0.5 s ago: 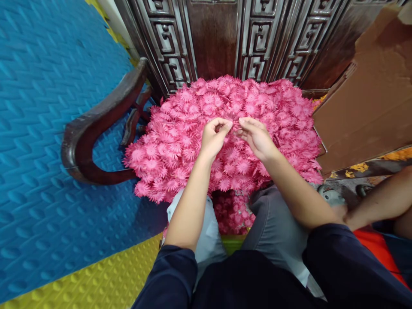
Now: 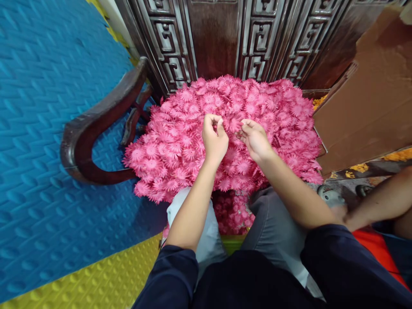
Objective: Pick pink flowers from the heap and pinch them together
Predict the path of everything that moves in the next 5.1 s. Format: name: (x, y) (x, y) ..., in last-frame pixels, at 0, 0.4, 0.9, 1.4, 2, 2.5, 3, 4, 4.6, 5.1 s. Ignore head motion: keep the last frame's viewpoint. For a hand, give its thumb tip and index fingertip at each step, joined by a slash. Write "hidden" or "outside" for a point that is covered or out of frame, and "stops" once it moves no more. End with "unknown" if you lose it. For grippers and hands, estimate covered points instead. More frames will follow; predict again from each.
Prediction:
stack of pink fabric flowers: (236, 125) (243, 125) (233, 122) (235, 125) (234, 125) (245, 118) (229, 119) (232, 125) (238, 124) (238, 122)
pink fabric flower: hidden hidden hidden hidden (229, 122) (196, 115) hidden hidden hidden hidden
left hand: (219, 121)/(220, 123) (203, 115)/(203, 119) (227, 119)/(227, 124) (231, 124)/(231, 128) (224, 120)/(225, 123) (183, 110)/(189, 116) (220, 115)/(220, 119) (226, 116)/(224, 124) (237, 122)/(232, 124) (234, 116)/(232, 123)
right hand: (239, 126)/(241, 124) (253, 121)/(254, 121) (236, 118)/(236, 120) (237, 123)/(236, 126) (237, 121)/(241, 126) (252, 117)/(253, 123) (232, 121)/(230, 116) (236, 121)/(235, 126) (235, 121)/(233, 123) (243, 116)/(239, 120)

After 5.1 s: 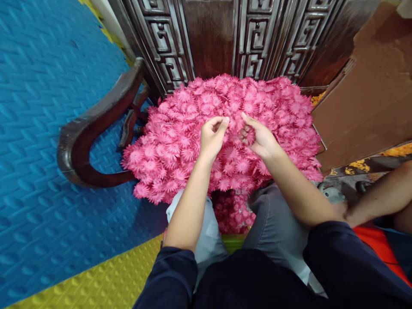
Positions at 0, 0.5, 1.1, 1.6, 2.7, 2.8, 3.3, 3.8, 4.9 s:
stack of pink fabric flowers: (236, 121) (254, 108) (228, 119) (229, 122) (267, 103) (268, 105) (224, 125) (231, 122) (232, 123)
pink fabric flower: (232, 121) (214, 110) hidden hidden hidden hidden hidden hidden hidden
pink fabric flower: hidden hidden hidden hidden (185, 112) (179, 103) hidden hidden hidden
left hand: (232, 115)/(230, 123) (211, 109)/(213, 120) (228, 117)/(229, 120) (227, 123)/(229, 122) (185, 116)/(188, 123) (178, 114)/(181, 117) (214, 119)/(219, 120) (230, 123)/(232, 121) (231, 123)/(228, 124)
right hand: (241, 115)/(237, 119) (262, 105)/(253, 110) (228, 121)/(229, 119) (229, 124)/(228, 120) (277, 102)/(265, 107) (274, 103)/(267, 106) (228, 123)/(229, 122) (232, 121)/(231, 121) (230, 121)/(229, 123)

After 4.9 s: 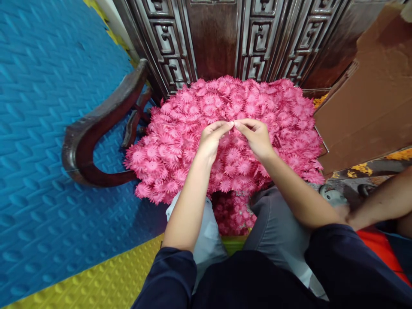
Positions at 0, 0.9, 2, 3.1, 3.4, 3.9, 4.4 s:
left hand: (233, 124)/(230, 126) (221, 112)/(217, 124) (226, 118)/(220, 123) (220, 120)/(217, 110) (220, 124)/(220, 112) (241, 128)/(226, 113) (225, 121)/(224, 113)
right hand: (232, 123)/(231, 125) (237, 118)/(237, 123) (237, 120)/(236, 128) (239, 122)/(242, 132) (239, 122)/(240, 131) (236, 125)/(238, 132) (234, 122)/(241, 132)

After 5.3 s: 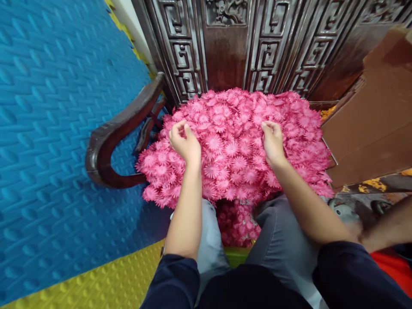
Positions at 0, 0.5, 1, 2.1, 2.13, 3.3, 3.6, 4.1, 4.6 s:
stack of pink fabric flowers: (259, 121) (250, 129) (253, 135) (242, 138) (242, 138) (247, 151) (243, 155) (238, 148) (245, 143)
left hand: (185, 127)/(186, 122) (203, 134)/(202, 131) (250, 140)/(248, 142) (234, 135)/(235, 137) (233, 135)/(234, 136) (246, 151)/(244, 145) (241, 152)/(241, 151) (226, 142)/(228, 146) (196, 134)/(199, 136)
right hand: (263, 123)/(264, 124) (252, 132)/(248, 133) (255, 130)/(254, 131) (244, 130)/(245, 133) (244, 130)/(244, 133) (246, 151)/(245, 151) (246, 156)/(243, 153) (243, 147)/(245, 148) (252, 141)/(253, 142)

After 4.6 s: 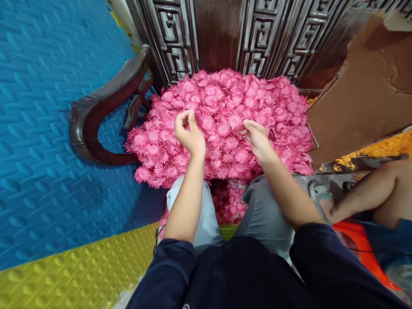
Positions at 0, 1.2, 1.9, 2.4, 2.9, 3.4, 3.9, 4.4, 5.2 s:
left hand: (188, 108)/(191, 113) (235, 126)/(235, 126) (233, 124)/(233, 126) (232, 125)/(233, 126) (230, 124)/(231, 127) (227, 125)/(227, 129) (182, 117)/(182, 114) (232, 125)/(230, 126) (228, 123)/(229, 126)
right hand: (243, 120)/(244, 122) (235, 127)/(237, 125) (234, 124)/(235, 124) (235, 126)/(234, 124) (236, 126)/(235, 123) (231, 128)/(232, 126) (246, 119)/(247, 122) (233, 126)/(232, 126) (234, 125)/(234, 126)

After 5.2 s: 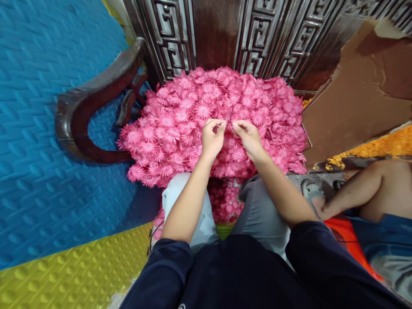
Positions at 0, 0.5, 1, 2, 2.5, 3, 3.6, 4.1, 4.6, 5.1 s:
stack of pink fabric flowers: (230, 124) (242, 117) (230, 124) (233, 126) (232, 126) (234, 121) (231, 124) (231, 126) (234, 125) (236, 120)
pink fabric flower: hidden hidden hidden hidden (229, 125) (221, 117) hidden hidden hidden hidden
pink fabric flower: hidden hidden hidden hidden hidden hidden hidden hidden (231, 125) (216, 117)
left hand: (225, 122)/(227, 125) (197, 115)/(192, 108) (231, 125)/(231, 126) (233, 126)/(231, 127) (227, 126)/(226, 129) (216, 117)/(215, 122) (228, 121)/(225, 122) (230, 126)/(229, 129) (229, 123)/(229, 129) (205, 115)/(208, 122)
right hand: (232, 124)/(232, 125) (242, 117)/(243, 121) (234, 126)/(233, 126) (234, 125)/(233, 123) (234, 124)/(234, 126) (240, 120)/(243, 124) (234, 122)/(233, 123) (231, 125)/(231, 126) (235, 121)/(236, 125) (243, 117)/(245, 124)

